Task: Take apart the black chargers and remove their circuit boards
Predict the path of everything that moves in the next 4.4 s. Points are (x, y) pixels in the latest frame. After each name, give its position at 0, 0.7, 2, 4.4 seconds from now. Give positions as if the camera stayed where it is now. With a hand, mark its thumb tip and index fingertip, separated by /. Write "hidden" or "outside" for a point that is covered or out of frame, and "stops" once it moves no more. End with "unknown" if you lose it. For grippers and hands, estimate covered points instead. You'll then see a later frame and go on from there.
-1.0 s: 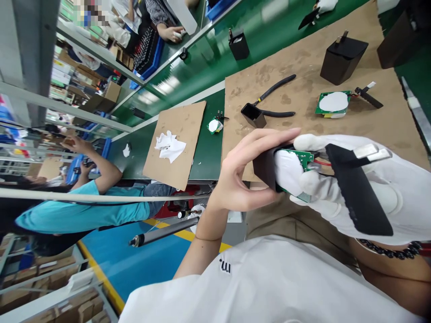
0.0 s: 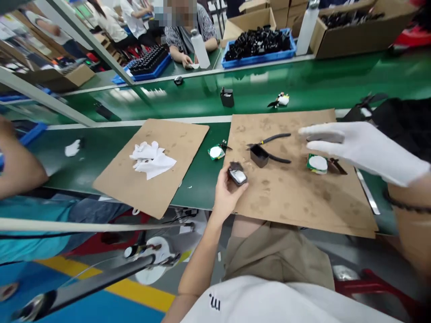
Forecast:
black charger casing: (236, 177) (227, 167) stops
green circuit board with plug cap: (238, 175) (226, 164) stops
black charger casing: (259, 156) (259, 156) (268, 166) (274, 215)
green circuit board with plug cap: (282, 100) (269, 107) (270, 128) (299, 205)
left hand: (252, 182)/(234, 165) (238, 173)/(211, 157) (272, 176)/(263, 151) (290, 227)/(302, 189)
right hand: (307, 144)/(299, 133) (266, 110)/(264, 103) (262, 133)/(262, 126) (305, 236)/(295, 201)

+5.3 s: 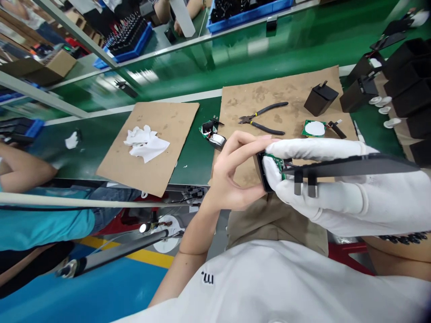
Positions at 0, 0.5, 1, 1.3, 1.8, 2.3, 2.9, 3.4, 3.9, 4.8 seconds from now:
black charger casing: hidden (262, 160) (264, 169) (263, 156) (263, 146) (261, 147) (260, 144) (268, 139) (263, 117) (245, 52)
green circuit board with plug cap: (270, 165) (270, 163) (277, 176) (281, 161) hidden hidden hidden hidden hidden hidden
green circuit board with plug cap: (414, 18) (414, 18) (414, 18) (414, 18) (414, 18) (414, 18) (414, 18) (414, 18) (414, 18) (302, 69)
left hand: (278, 185)/(275, 144) (281, 181)/(272, 152) (278, 196)/(280, 160) (278, 174)/(277, 147) (284, 166)/(278, 142) (264, 169)/(264, 151) (268, 156)/(276, 149) (254, 154)/(259, 152) (253, 157)/(259, 154) (249, 155)/(257, 157)

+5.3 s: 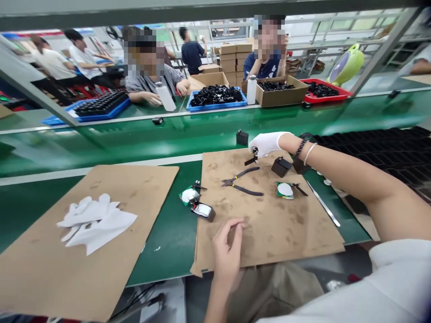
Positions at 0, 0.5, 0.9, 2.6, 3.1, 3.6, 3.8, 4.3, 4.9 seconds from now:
green circuit board with plug cap: (257, 151) (270, 210) stops
row of black charger casings: hidden (406, 202) (406, 202) hidden hidden (227, 157) stops
row of black charger casings: hidden hidden hidden hidden hidden (378, 202) (372, 202) (355, 199) (334, 185)
left hand: (239, 224)/(243, 223) (244, 227)/(240, 224) (248, 227)/(242, 225) (247, 228)/(253, 228) (243, 227)/(248, 224) (243, 228)/(243, 223) (245, 230)/(246, 227) stops
right hand: (260, 158)/(253, 156) (285, 227)/(266, 216) (426, 199)/outside unknown

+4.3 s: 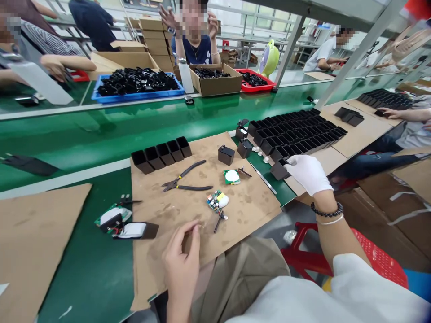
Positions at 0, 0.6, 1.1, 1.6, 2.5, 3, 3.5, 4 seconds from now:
row of black charger casings: (284, 168) (269, 160) (271, 158) (271, 152) (200, 141) stops
black charger casing: hidden hidden hidden hidden (207, 143) (207, 140) (181, 231) (185, 233)
left hand: (196, 229)/(197, 225) (196, 229)/(198, 225) (197, 228)/(199, 225) (197, 228)/(203, 225) (193, 229)/(200, 224) (197, 228)/(186, 215) (197, 235)/(170, 222) (202, 239)/(176, 219)
right hand: (287, 166)/(287, 169) (273, 153)/(274, 150) (267, 155)/(278, 142) (266, 154)/(275, 128) unknown

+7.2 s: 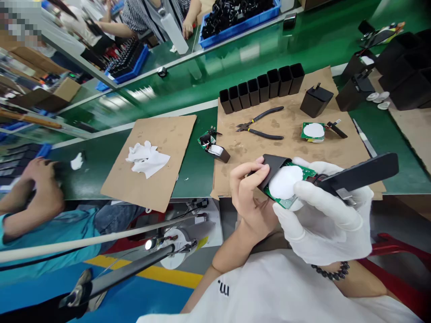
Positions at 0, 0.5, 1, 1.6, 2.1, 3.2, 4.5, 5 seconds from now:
green circuit board with plug cap: (288, 182) (287, 182) (288, 181) (291, 185) (289, 184) (282, 172) (274, 165) hidden
right hand: (272, 204)/(306, 183) (272, 202)/(303, 179) (279, 196)/(282, 181) (284, 207)/(298, 183) (281, 203)/(286, 181) (281, 189)/(275, 171) (275, 158)/(270, 145) (280, 161)/(280, 160)

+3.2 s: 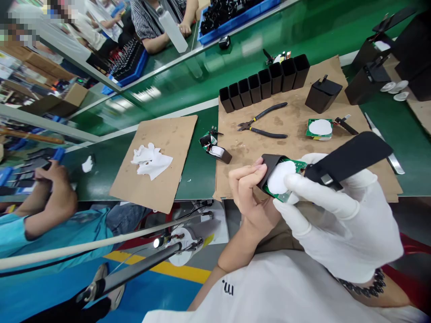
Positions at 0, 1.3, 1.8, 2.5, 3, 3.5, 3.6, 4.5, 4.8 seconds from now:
green circuit board with plug cap: (284, 178) (277, 166) hidden hidden hidden hidden hidden hidden hidden
black charger casing: (271, 170) (272, 168) (280, 167) (277, 158) (283, 153) (302, 140) (307, 139) (306, 150) (308, 148)
green circuit board with plug cap: (280, 58) (280, 58) (280, 58) (280, 58) (206, 85) (186, 54) (187, 40) (260, 146) (267, 149)
left hand: (281, 181)/(271, 171) (284, 181)/(268, 179) (291, 176)/(289, 178) (201, 94)/(190, 76) (224, 87)/(212, 85) (207, 65)/(188, 49) (218, 55)/(191, 23) (281, 173)/(290, 162) (285, 178)/(293, 172)
right hand: (283, 195)/(277, 177) (278, 160)/(272, 146) (283, 163)/(283, 161) (281, 161)/(276, 154) (284, 161)/(279, 151) (313, 136)/(291, 138) (317, 138)/(295, 137) (311, 155)/(308, 143) (305, 147)/(308, 143)

